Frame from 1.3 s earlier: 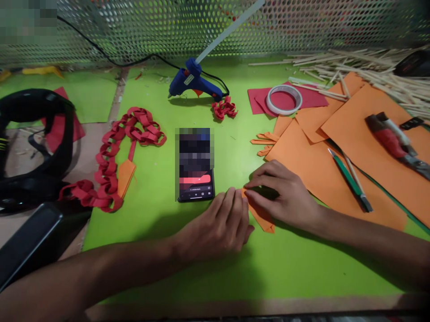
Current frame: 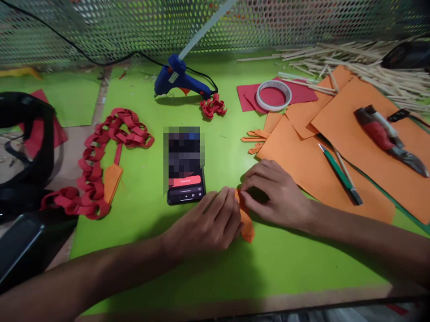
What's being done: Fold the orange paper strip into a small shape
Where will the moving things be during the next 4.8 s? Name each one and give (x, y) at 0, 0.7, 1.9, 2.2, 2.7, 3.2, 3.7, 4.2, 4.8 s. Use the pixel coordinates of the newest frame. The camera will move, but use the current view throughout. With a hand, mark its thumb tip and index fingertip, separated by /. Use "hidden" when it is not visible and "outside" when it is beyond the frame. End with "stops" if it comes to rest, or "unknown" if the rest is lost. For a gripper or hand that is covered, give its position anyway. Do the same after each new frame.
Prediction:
folded orange paper strip: (245, 217) (248, 215) (254, 212) (253, 212) (254, 219) stops
black smartphone: (185, 167) (185, 167) (185, 167) (185, 167) (185, 167) (185, 167) (185, 167) (185, 167) (176, 146)
left hand: (241, 222)/(240, 198) (242, 224)/(241, 199) (244, 224)/(241, 199) (243, 224)/(242, 199) (244, 226)/(246, 201) (243, 227)/(244, 203) (242, 226)/(244, 204) (223, 215)/(231, 194) (200, 179)/(205, 176)
right hand: (244, 191)/(243, 192) (245, 188)/(240, 188) (241, 186)/(237, 185) (243, 191)/(240, 187) (246, 192)/(244, 192) (253, 198)/(245, 193) (258, 203)/(246, 197) stops

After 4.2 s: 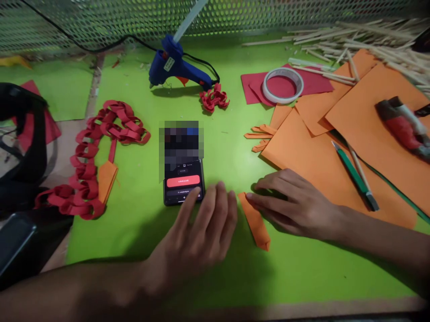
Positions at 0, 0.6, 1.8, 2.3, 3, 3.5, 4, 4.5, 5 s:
black smartphone: (183, 166) (173, 143) (174, 139) stops
left hand: (223, 220)/(233, 197) (199, 179)/(205, 176) (245, 231)/(246, 206) (239, 224)/(245, 205) (237, 218)/(244, 205) stops
right hand: (261, 207)/(249, 199) (260, 206)/(249, 198) (259, 203)/(251, 193) (259, 203)/(251, 194) (259, 203)/(251, 194) (251, 194)/(248, 192) (255, 200)/(249, 195) (255, 204)/(251, 197) (256, 206)/(253, 197)

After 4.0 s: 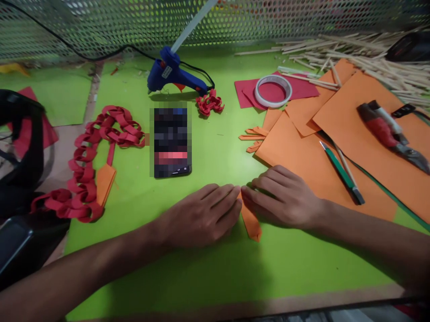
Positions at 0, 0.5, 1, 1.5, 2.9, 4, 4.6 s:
left hand: (232, 217)/(241, 203) (232, 217)/(241, 202) (234, 218)/(242, 202) (236, 220)/(241, 203) (237, 217)/(243, 193) stops

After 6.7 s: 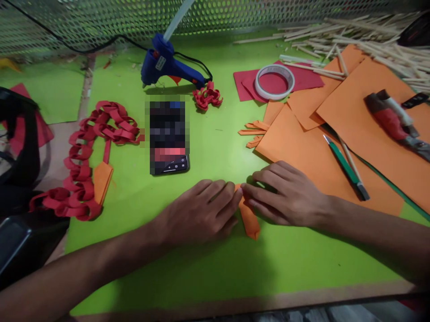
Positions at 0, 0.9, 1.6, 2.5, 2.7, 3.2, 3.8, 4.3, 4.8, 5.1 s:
folded orange paper strip: (249, 214) (239, 222) (231, 204) (228, 202) (228, 201) (229, 203) (224, 213) (226, 213) (226, 213) (234, 204)
left hand: (237, 215)/(242, 193) (232, 201)/(235, 189) (237, 194)/(239, 184) (239, 195)/(239, 188) (239, 195)/(239, 184) (239, 196)/(240, 188) (240, 191)/(238, 190) (236, 198)/(238, 192) (236, 199)/(240, 194) (235, 200)/(242, 198)
right hand: (250, 202)/(244, 189) (251, 212)/(247, 201) (251, 211)/(250, 201) (251, 210)/(248, 199) stops

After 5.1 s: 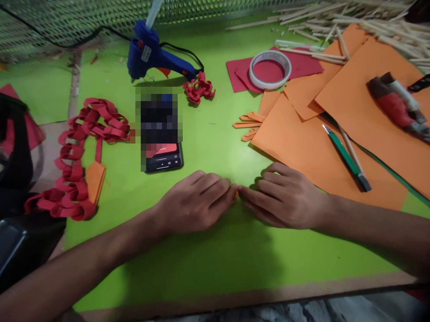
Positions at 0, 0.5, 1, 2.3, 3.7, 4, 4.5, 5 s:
folded orange paper strip: (230, 200) (235, 195) stops

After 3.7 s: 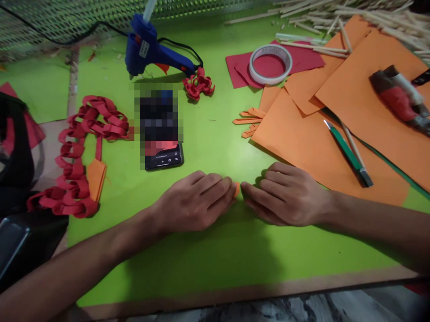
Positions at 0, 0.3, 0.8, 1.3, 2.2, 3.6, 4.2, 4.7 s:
folded orange paper strip: (236, 190) (236, 190) (236, 191) (236, 190) (235, 188) (233, 189) (229, 190) (228, 182)
left hand: (231, 196)/(237, 188) (230, 196)/(237, 188) (231, 196)/(237, 185) (232, 200)/(237, 186) (231, 206)/(238, 195) (233, 222)/(238, 199) (231, 229)/(232, 203) (226, 194)/(230, 182)

